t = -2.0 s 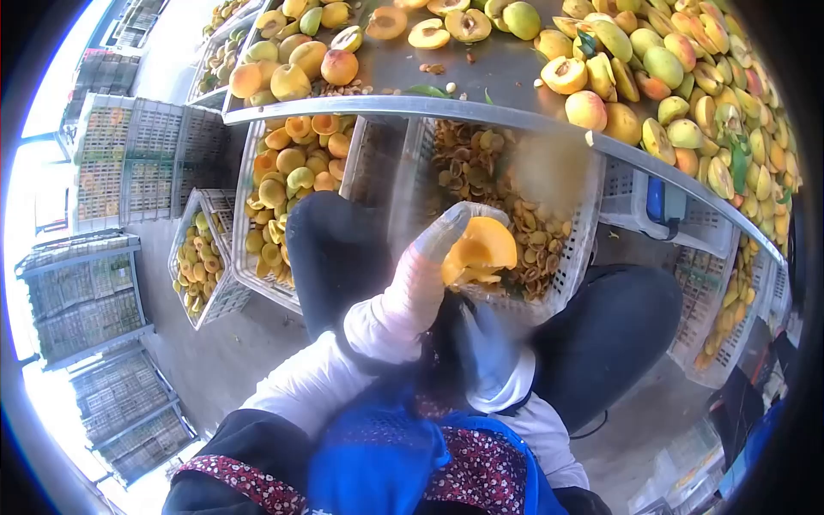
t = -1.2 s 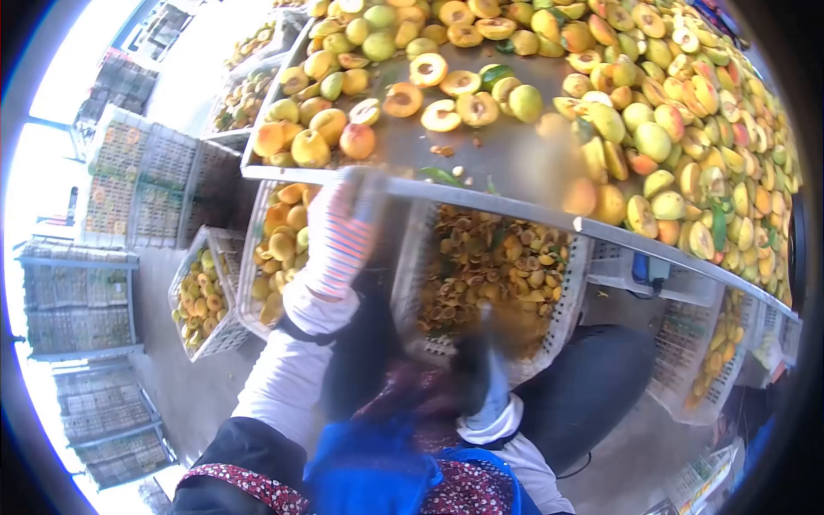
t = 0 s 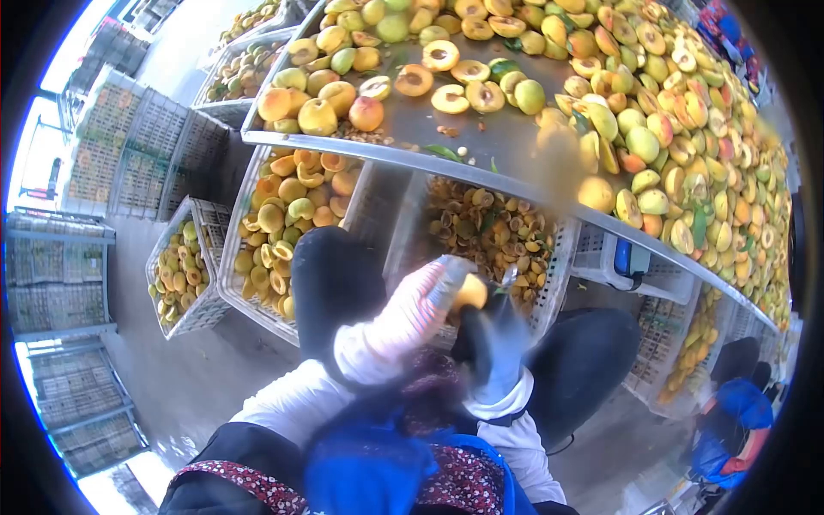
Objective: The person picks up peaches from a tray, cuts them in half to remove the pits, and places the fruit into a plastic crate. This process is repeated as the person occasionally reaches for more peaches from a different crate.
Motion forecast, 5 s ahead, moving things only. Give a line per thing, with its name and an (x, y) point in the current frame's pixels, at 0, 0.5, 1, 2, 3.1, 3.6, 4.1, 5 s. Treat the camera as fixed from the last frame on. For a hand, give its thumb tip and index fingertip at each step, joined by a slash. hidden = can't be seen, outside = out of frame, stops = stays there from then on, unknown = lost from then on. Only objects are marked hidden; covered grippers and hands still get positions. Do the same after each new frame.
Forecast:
metal pitting knife: (505, 283) (419, 287) (516, 158) (426, 346) (553, 281) (499, 295) (508, 290) (461, 317)
blushed yellow peach: (466, 291) (403, 288) (364, 284) (428, 317) hidden hidden hidden hidden
yellow peach half: hidden hidden hidden (499, 151) (535, 208) (478, 283) (469, 294) (462, 301)
left hand: (466, 264)/(480, 275) (382, 262)/(412, 278) (319, 245)/(390, 271) (425, 273)/(448, 323) (534, 223)/(518, 195) (479, 281)/(477, 276) (469, 288)/(472, 283) (442, 284)/(457, 276)
right hand: (458, 322)/(473, 293) (379, 313)/(411, 279) (490, 176)/(524, 140) (445, 334)/(424, 378) (517, 297)/(517, 287) (474, 310)/(495, 298) (473, 308)/(483, 302) (458, 340)/(472, 323)

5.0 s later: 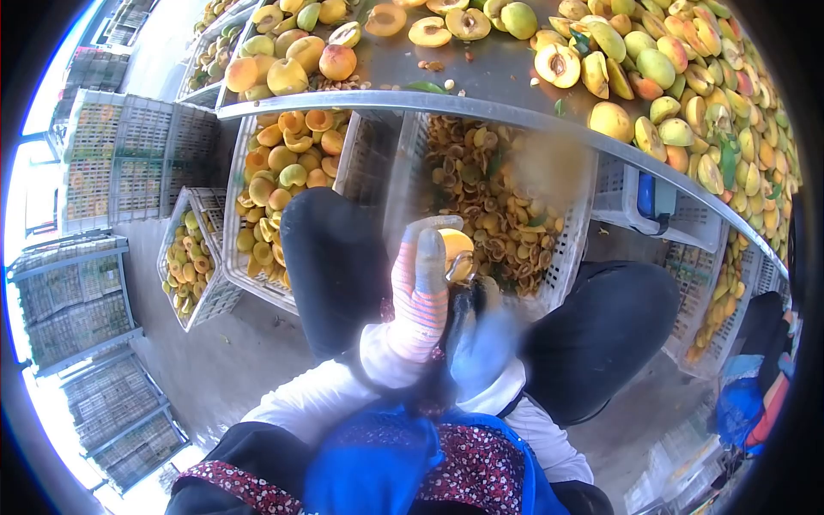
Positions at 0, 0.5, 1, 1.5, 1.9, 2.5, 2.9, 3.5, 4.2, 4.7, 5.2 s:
metal pitting knife: (461, 273) (461, 289) (464, 292) (466, 257) (470, 237) (485, 233) (480, 245) (469, 272) (454, 286) hidden hidden
yellow peach half: (453, 254) (462, 254) (467, 263) hidden hidden hidden hidden hidden hidden hidden hidden
yellow peach half: hidden hidden hidden hidden hidden hidden (539, 46) (444, 251) (450, 265) (447, 258) (442, 262)
peach half with dark pit: hidden hidden hidden hidden hidden (512, 10) (504, 17) (491, 29) stops
left hand: (430, 235)/(451, 225) (450, 232)/(466, 233) (469, 229)/(488, 257) (254, 223)/(250, 218) (382, 4)/outside (501, 28)/(505, 3) (507, 77)/(544, 34) (424, 217)/(448, 216) (460, 243)/(466, 247) (460, 245)/(462, 244) (455, 248)/(457, 250)
right hand: (459, 301)/(475, 280) (459, 303)/(470, 276) (477, 282)/(462, 320) (474, 266)/(447, 291) (473, 255)/(455, 269) (494, 244)/(469, 247) (512, 246)/(490, 242) (459, 293)/(476, 284) (446, 315)/(455, 294) (448, 320)/(436, 325) (455, 311)/(437, 323)

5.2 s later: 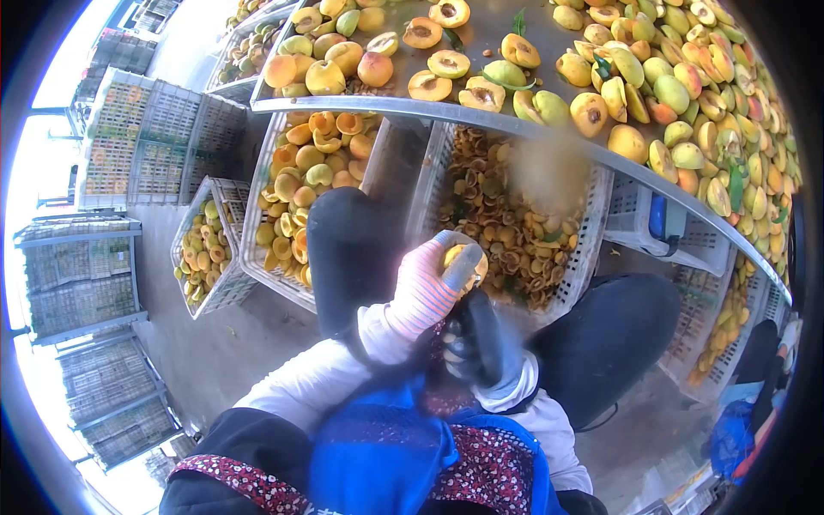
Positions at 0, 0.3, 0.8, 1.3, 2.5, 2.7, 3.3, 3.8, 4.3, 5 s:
metal pitting knife: hidden hidden (466, 301) (486, 276) (485, 250) (476, 263) (468, 290) (483, 255) (522, 236) (495, 256)
yellow peach half: (465, 264) (470, 264) (480, 271) (304, 195) hidden hidden hidden hidden hidden hidden
orange peach half: (430, 86) (430, 86) (430, 86) (430, 86) (471, 240) (469, 250) (477, 263) hidden hidden hidden
pale yellow peach half: (448, 63) (448, 63) (448, 63) (448, 63) (448, 63) (448, 63) (448, 63) (448, 63) (489, 65) (499, 235)
left hand: (479, 251)/(479, 254) (482, 252)/(480, 252) (477, 244)/(488, 255) (312, 180)/(300, 174) (471, 210)/(488, 226) (463, 219)/(485, 233) (477, 235)/(494, 255) (365, 121)/(354, 117) (482, 83)/(462, 61) (489, 229)/(497, 228)
right hand: (472, 312)/(454, 323) (472, 309)/(455, 327) (484, 292)/(464, 324) (500, 282)/(474, 306) (474, 274)/(479, 270) (473, 290)/(487, 280) (492, 285)/(472, 325) (487, 268)/(460, 283) (521, 254)/(496, 265) (476, 298)/(491, 272)

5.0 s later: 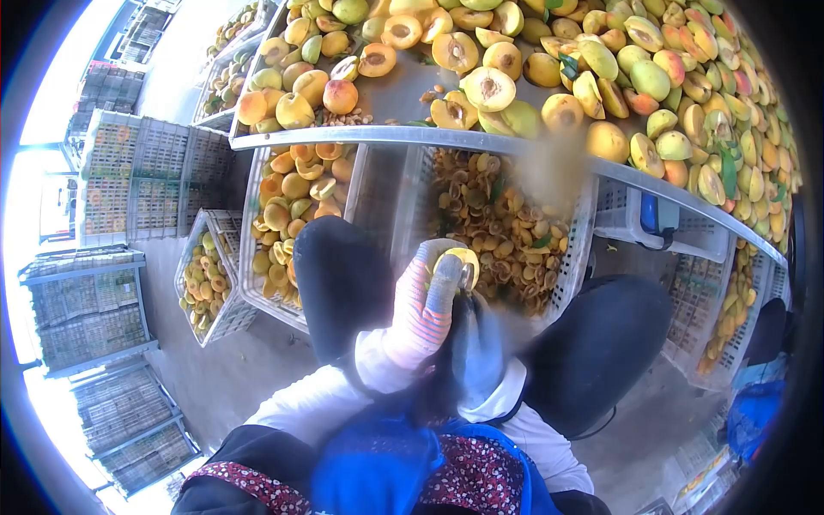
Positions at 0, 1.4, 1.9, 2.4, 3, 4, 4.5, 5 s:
metal pitting knife: (466, 281) (463, 307) (459, 274) (490, 259) (464, 287) (466, 280) (470, 267) (474, 264)
pale yellow peach half: (457, 268) (458, 291) hidden hidden hidden hidden hidden hidden
large yellow peach half: hidden (379, 86) (379, 86) (444, 201) (450, 267) hidden hidden hidden
red-blushed peach piece: (340, 97) (340, 97) (340, 97) (340, 97) (340, 97) (340, 97) (336, 96) (408, 78)
left hand: (453, 257)/(465, 253) (443, 254)/(474, 273) (379, 117)/(353, 90) (429, 195)/(448, 170) (459, 255)/(468, 241) (286, 179)/(269, 175) (350, 111)/(329, 92) (361, 100)/(365, 102)
right hand: (449, 324)/(463, 297) (485, 308)/(463, 344) (465, 287)/(439, 310) (477, 278)/(463, 287) (462, 311)/(458, 298) (475, 292)/(447, 319) (475, 281)/(454, 303) (463, 290)/(454, 296)

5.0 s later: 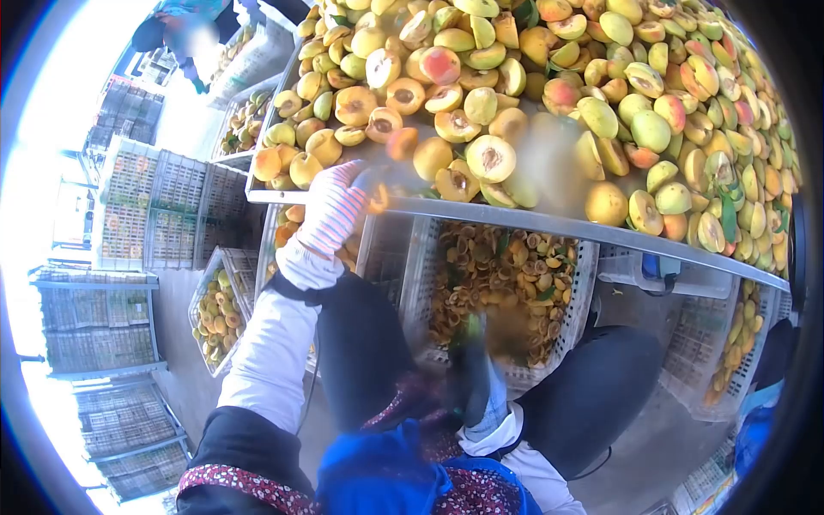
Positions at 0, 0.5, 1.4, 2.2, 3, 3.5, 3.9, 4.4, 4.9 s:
metal pitting knife: (472, 328) (462, 337) (468, 360) (460, 361) (454, 370) (452, 376) (451, 380) (453, 377) (464, 348)
small orange peach half: (373, 197) (452, 328) (462, 345) (457, 344) (452, 347) (459, 353) (459, 351) (460, 353) (292, 338)
left hand: (368, 173)/(373, 173) (442, 318)/(455, 302) (455, 340)/(466, 320) (458, 335)/(468, 332) (462, 340)/(472, 333) (463, 339)/(470, 337) (469, 339)/(475, 342) (458, 325)/(480, 343) (266, 323)/(292, 316)
right hand: (461, 353)/(454, 356) (450, 374)/(459, 349) (458, 389)/(467, 364) (467, 372)/(437, 395) (468, 367)/(444, 391) (462, 373)/(438, 399) (466, 370)/(443, 398) (467, 368)/(450, 399) (476, 351)/(452, 373)

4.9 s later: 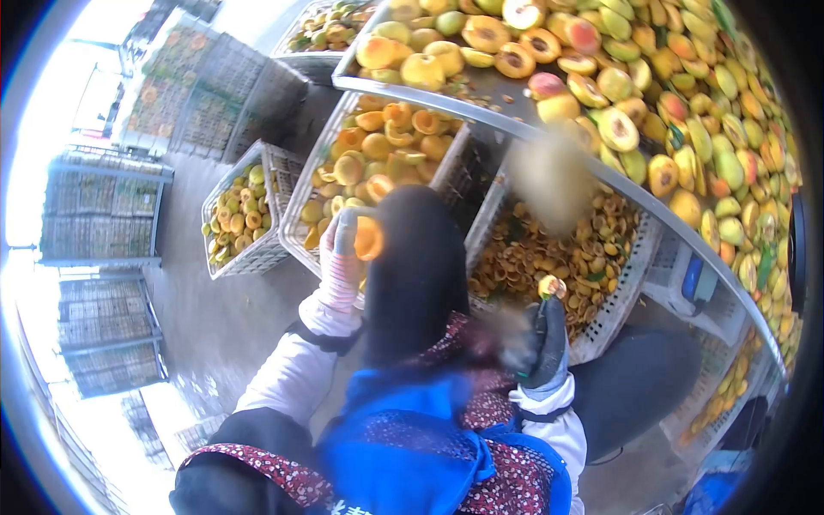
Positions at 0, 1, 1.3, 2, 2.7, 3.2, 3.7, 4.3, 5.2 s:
metal pitting knife: (550, 296) (517, 296) (542, 289) (552, 272) (539, 303) (544, 314) (555, 284) (560, 276) (549, 288)
orange peach half: hidden hidden (512, 78) (563, 252) (548, 276) (562, 291) hidden hidden hidden
green peach half: hidden hidden hidden hidden hidden (545, 102) (545, 102) (544, 90) (583, 274)
left hand: (342, 211)/(371, 213) (374, 166)/(363, 162) (514, 84)/(501, 64) (566, 227)/(566, 231) (556, 264)/(560, 261) (570, 262)/(575, 285) (391, 180)/(376, 178) (531, 109)/(519, 76) (562, 258)/(565, 251)
right hand: (558, 303)/(532, 318) (528, 310)/(497, 324) (540, 299)/(517, 313) (535, 308)/(548, 285) (513, 330)/(529, 309) (553, 311)/(531, 339) (555, 297)/(529, 312) (563, 286)/(537, 298) (538, 317)/(536, 299)

